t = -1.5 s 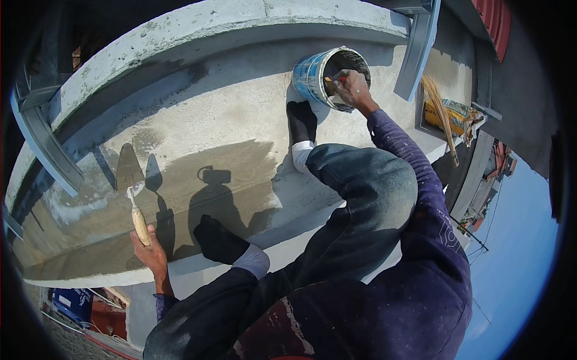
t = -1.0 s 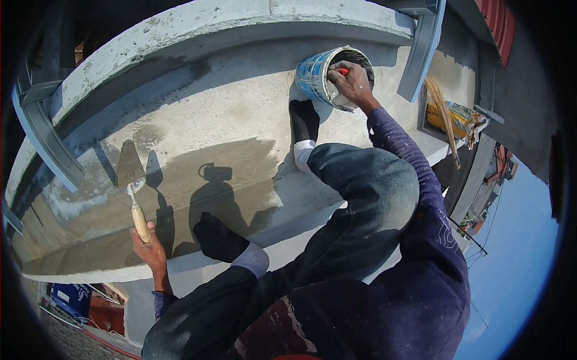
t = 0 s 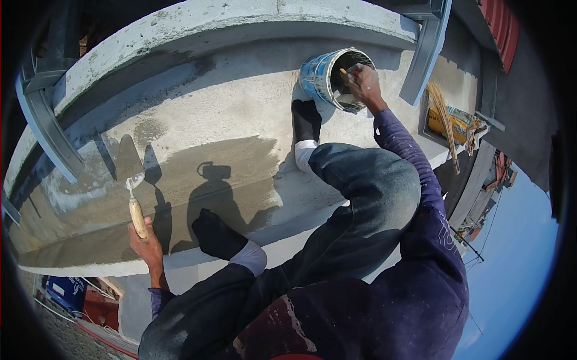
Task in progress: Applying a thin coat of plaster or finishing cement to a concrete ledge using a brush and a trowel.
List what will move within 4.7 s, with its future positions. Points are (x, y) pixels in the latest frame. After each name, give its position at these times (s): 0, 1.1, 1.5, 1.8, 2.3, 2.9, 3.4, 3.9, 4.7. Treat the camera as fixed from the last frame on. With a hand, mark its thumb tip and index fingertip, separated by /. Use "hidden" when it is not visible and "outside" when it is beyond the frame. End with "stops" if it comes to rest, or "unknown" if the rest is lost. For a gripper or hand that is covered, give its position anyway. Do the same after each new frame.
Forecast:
wooden-handled steel trowel: (131, 184) (125, 196) (97, 240) (91, 246) stops
paintbrush with yellow and red handle: (344, 74) (352, 82) (361, 79) (402, 74) (178, 84) (166, 90) (133, 105) (203, 80) (241, 55)
left hand: (147, 218)/(142, 226) (143, 225)/(141, 235) (128, 252)/(128, 260) (114, 250)/(118, 259) (112, 244)/(113, 254) stops
right hand: (345, 77)/(348, 74) (345, 81)/(346, 80) (371, 78)/(370, 77) (423, 82)/(419, 77) (185, 68)/(185, 68) (167, 84)/(168, 83) (133, 95)/(135, 94) (202, 72)/(203, 72) (240, 50)/(244, 49)

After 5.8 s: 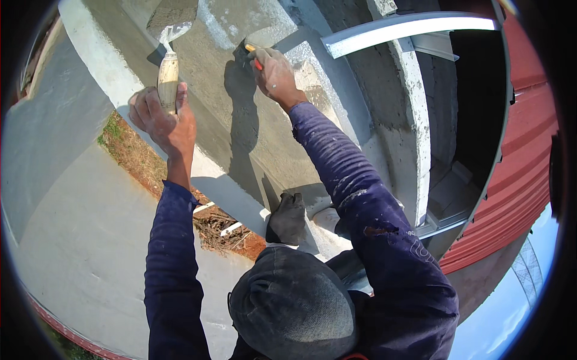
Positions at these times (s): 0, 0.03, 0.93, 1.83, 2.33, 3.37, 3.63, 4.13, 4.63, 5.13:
paintbrush with yellow and red handle: (252, 53) (242, 55) (293, 35) (246, 55) (270, 60) (241, 95) (314, 54) (291, 57) (359, 113) (223, 64)
left hand: (186, 85)/(160, 87) (184, 87)/(159, 89) (188, 84)/(162, 88) (190, 83)/(164, 89) (188, 84)/(163, 87) (180, 87)/(160, 90) (184, 87)/(161, 90) (185, 85)/(161, 88) (181, 85)/(159, 89) (174, 90)/(150, 93)
right hand: (264, 60)/(265, 52) (253, 63)/(254, 54) (289, 48)/(290, 43) (264, 62)/(254, 57) (269, 65)/(270, 66) (256, 98)/(253, 88) (310, 59)/(313, 58) (294, 61)/(295, 59) (355, 110)/(358, 109) (230, 73)/(231, 69)

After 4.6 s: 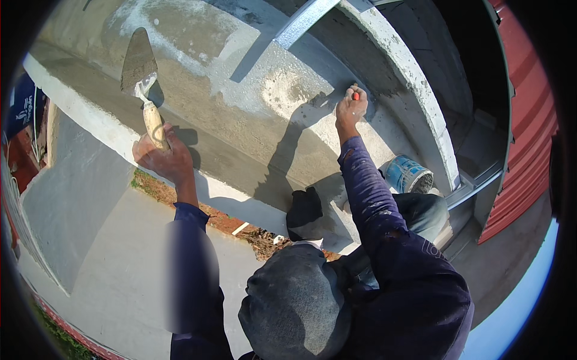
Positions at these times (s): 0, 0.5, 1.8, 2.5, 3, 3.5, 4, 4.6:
paintbrush with yellow and red handle: (354, 91) (206, 91) (303, 49) (303, 65) (394, 129) (239, 117) (268, 95) (367, 126)
right hand: (350, 90)/(352, 87) (215, 97)/(214, 93) (295, 58)/(297, 55) (314, 67)/(316, 67) (393, 128)/(393, 129) (249, 128)/(250, 123) (270, 113)/(270, 108) (366, 129)/(367, 131)

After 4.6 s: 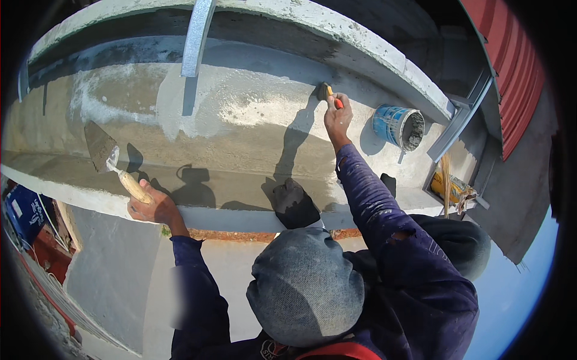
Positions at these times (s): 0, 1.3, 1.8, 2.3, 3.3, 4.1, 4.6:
wooden-handled steel trowel: (112, 163) (197, 217) (222, 187) (234, 194) (236, 193) (236, 198) (229, 196)
paintbrush with yellow and red handle: (330, 94) (400, 118) (394, 137) (402, 118) (405, 119) (393, 128) (398, 128)
left hand: (145, 180)/(138, 191) (222, 243)/(229, 239) (232, 229)/(232, 230) (245, 229)/(239, 236) (247, 228)/(239, 235) (243, 227)/(240, 234) (235, 227)/(234, 232)
right hand: (330, 98)/(332, 99) (400, 121)/(399, 119) (400, 144)/(398, 140) (402, 121)/(401, 118) (405, 119)/(405, 118) (396, 131)/(396, 131) (403, 130)/(402, 129)

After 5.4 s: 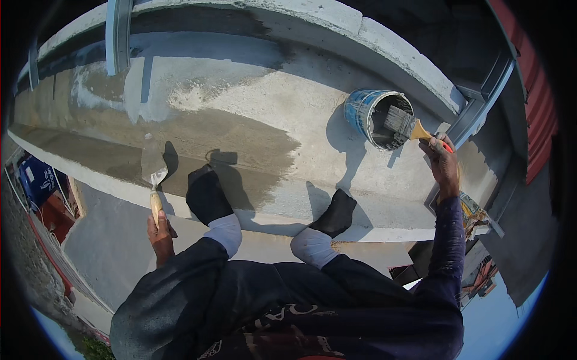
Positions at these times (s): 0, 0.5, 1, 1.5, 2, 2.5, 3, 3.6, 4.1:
wooden-handled steel trowel: (154, 180) (154, 209) (146, 220) (150, 223) (153, 222) (150, 222) (150, 219) (149, 219) (146, 224)
paintbrush with yellow and red handle: (416, 130) (265, 108) (255, 138) (242, 107) (232, 73) (257, 61) (231, 70) (269, 85) (224, 66)
left hand: (159, 211)/(163, 219) (209, 174)/(206, 176) (203, 181)/(204, 173) (202, 181)/(203, 172) (202, 177)/(202, 171) (203, 180)/(202, 170) (203, 179)/(203, 170) (203, 175)/(203, 169) (203, 179)/(203, 174)
right hand: (433, 140)/(434, 138) (278, 99)/(276, 99) (265, 146)/(259, 140) (253, 117)/(246, 112) (241, 83)/(236, 79) (263, 71)/(263, 66) (242, 81)/(237, 76) (280, 98)/(276, 92) (234, 81)/(225, 73)

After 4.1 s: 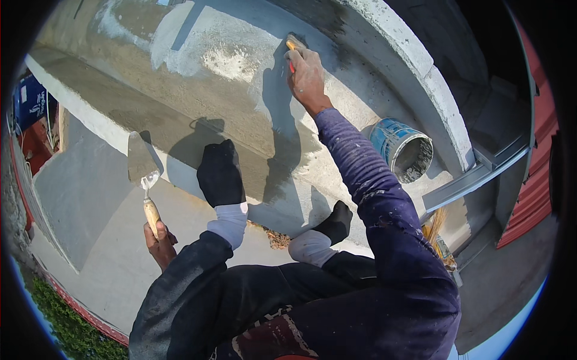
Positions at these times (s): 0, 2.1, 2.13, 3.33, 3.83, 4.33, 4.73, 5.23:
wooden-handled steel trowel: (145, 182) (152, 188) (151, 189) (161, 188) (161, 193) (161, 185) (159, 186) (163, 182)
paintbrush with yellow and red handle: (291, 48) (311, 62) (302, 75) (283, 159) (282, 134) (277, 113) (311, 78) (319, 99)
left hand: (226, 153)/(227, 148) (228, 154)/(222, 145) (227, 153)/(222, 145) (178, 223)/(174, 227) (178, 227)/(177, 229) (178, 222)/(176, 226) (182, 216)/(181, 216) (179, 217)/(177, 218)
right hand: (293, 66)/(289, 55) (314, 73)/(314, 70) (311, 90)/(309, 86) (295, 157)/(285, 153) (287, 139)/(284, 133) (291, 125)/(286, 119) (308, 90)/(312, 87) (315, 108)/(317, 100)

